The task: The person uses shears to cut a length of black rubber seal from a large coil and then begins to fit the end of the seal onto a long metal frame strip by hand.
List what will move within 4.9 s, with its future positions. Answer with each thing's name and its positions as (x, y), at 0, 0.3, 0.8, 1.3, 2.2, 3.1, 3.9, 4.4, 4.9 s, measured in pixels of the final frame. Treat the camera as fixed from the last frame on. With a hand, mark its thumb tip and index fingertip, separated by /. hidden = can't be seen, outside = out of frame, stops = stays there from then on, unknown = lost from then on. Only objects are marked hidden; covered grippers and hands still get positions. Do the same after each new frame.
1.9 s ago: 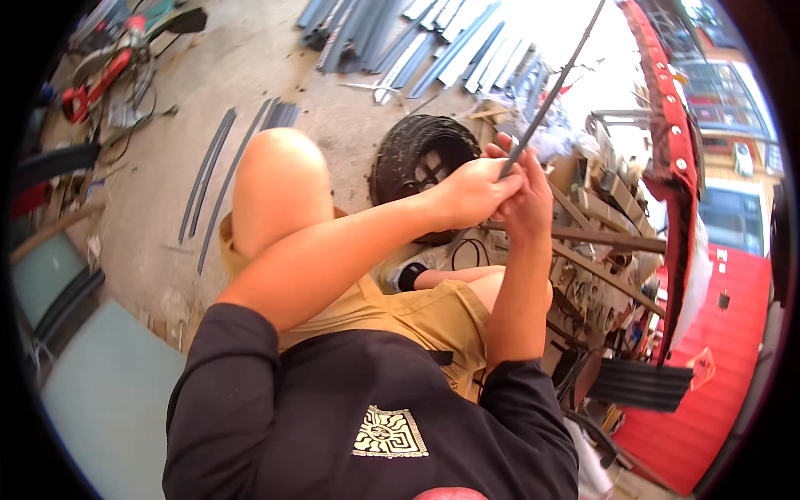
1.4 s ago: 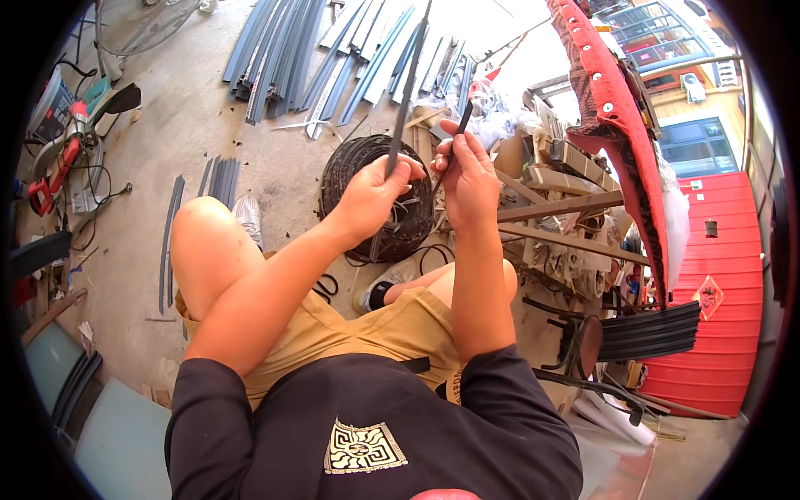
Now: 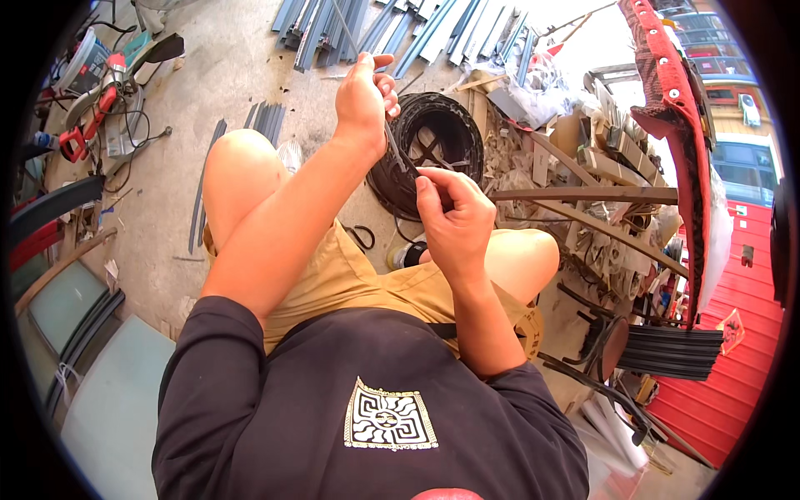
long gray metal frame strip: (356, 55) (351, 54) (351, 52) (355, 51) (364, 56) (375, 59) (376, 60) (375, 59) (370, 54)
left hand: (364, 53)/(393, 59) (358, 53)/(384, 56) (360, 49)/(384, 56) (364, 49)/(387, 58) (374, 57)/(394, 65) (384, 60)/(401, 69) (386, 62)/(404, 73) (386, 64)/(404, 75) (380, 59)/(400, 69)
right hand: (423, 178)/(426, 169) (418, 188)/(421, 178) (415, 191)/(419, 181) (409, 186)/(417, 183) (404, 188)/(413, 188) (410, 188)/(417, 188) (406, 189)/(414, 187) (405, 189)/(413, 187) (408, 183)/(414, 183)

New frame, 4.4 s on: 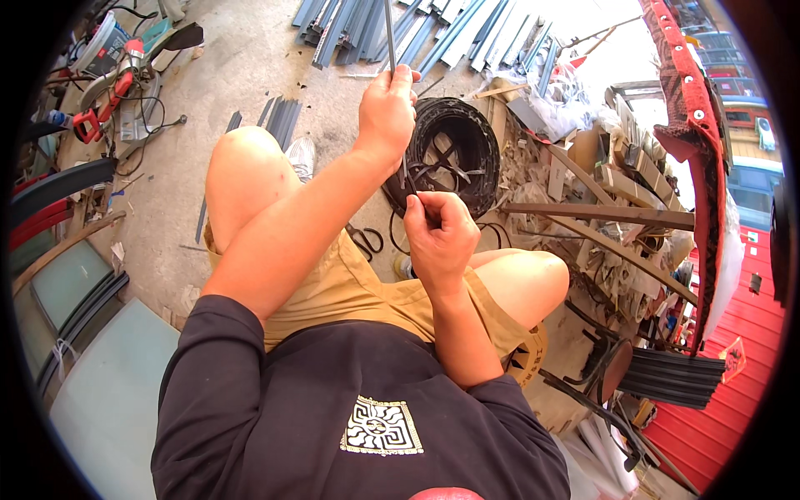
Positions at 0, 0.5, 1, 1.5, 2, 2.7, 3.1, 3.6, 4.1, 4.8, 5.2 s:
right hand: (414, 196)/(423, 195) (418, 190)/(424, 191) (418, 188)/(426, 190) (415, 185)/(421, 188) (414, 181)/(420, 178) (414, 183)/(420, 182) (412, 176)/(417, 178) (411, 180)/(414, 180) stops

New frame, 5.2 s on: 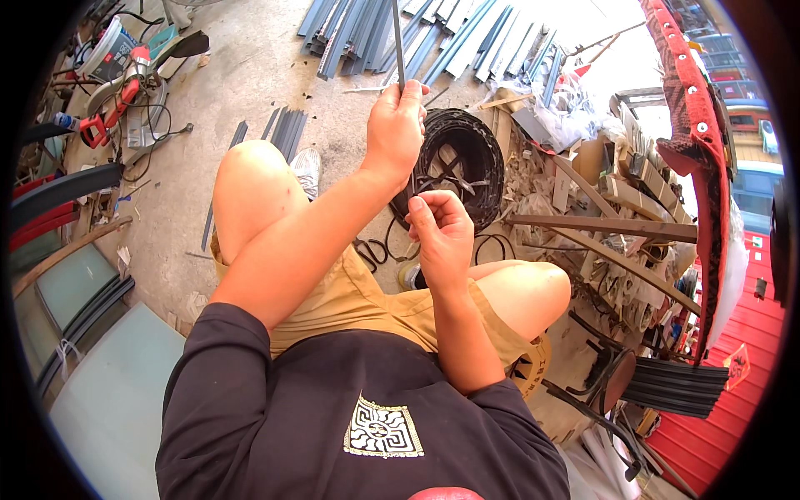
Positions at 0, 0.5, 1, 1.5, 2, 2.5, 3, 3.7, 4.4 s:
long gray metal frame strip: (401, 67) (403, 70) (410, 73) (416, 72) (391, 54) (376, 37) (373, 22) (438, 27) (470, 27)
black rubber seal: (415, 192) (415, 191) (416, 191) (415, 193) (420, 195) (419, 199) (416, 196) (443, 152) (440, 139)
left hand: (412, 81)/(428, 93) (417, 83)/(429, 95) (422, 89)/(434, 100) (425, 94)/(436, 104) (405, 74)/(422, 82) (391, 63)/(412, 70) (389, 65)/(410, 74) (429, 92)/(442, 102) (437, 103)/(456, 115)
right hand: (414, 197)/(416, 200) (415, 196)/(415, 200) (414, 195)/(414, 201) (413, 194)/(413, 202) (421, 198)/(422, 201) (421, 200)/(422, 202) (418, 199)/(419, 203) (449, 147)/(449, 149) (441, 142)/(441, 140)

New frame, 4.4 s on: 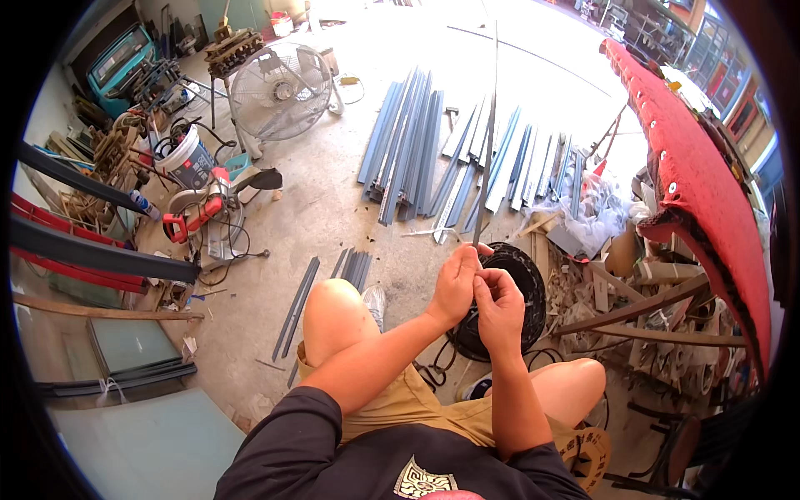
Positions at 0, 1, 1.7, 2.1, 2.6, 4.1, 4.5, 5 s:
long gray metal frame strip: (486, 181) (505, 168) (513, 174) (514, 177) (515, 181) (515, 211) (483, 182) (482, 144)
black rubber seal: (476, 275) (482, 279) (486, 281) (486, 282) (486, 282) (489, 288) (472, 272) (474, 276)
left hand: (471, 247)/(487, 253) (477, 250)/(491, 260) (481, 252)/(492, 263) (484, 252)/(494, 263) (485, 254)/(495, 264) (490, 267)/(495, 276) (465, 246)/(480, 256) (465, 240)/(481, 246)
right hand: (477, 277)/(477, 275) (482, 279)/(481, 284) (485, 280)/(482, 284) (487, 280)/(482, 286) (488, 281)/(484, 286) (491, 282)/(487, 289) (474, 269)/(473, 273) (475, 275)/(474, 277)

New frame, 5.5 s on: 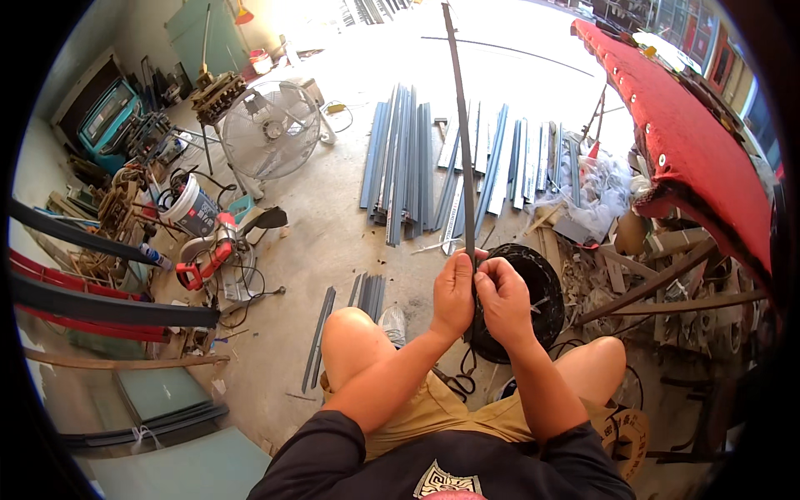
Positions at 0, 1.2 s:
long gray metal frame strip: (466, 162) (317, 159)
black rubber seal: (476, 272) (399, 305)
left hand: (462, 253)/(480, 254) (315, 176)/(340, 161)
right hand: (480, 271)/(480, 274) (456, 379)/(459, 360)

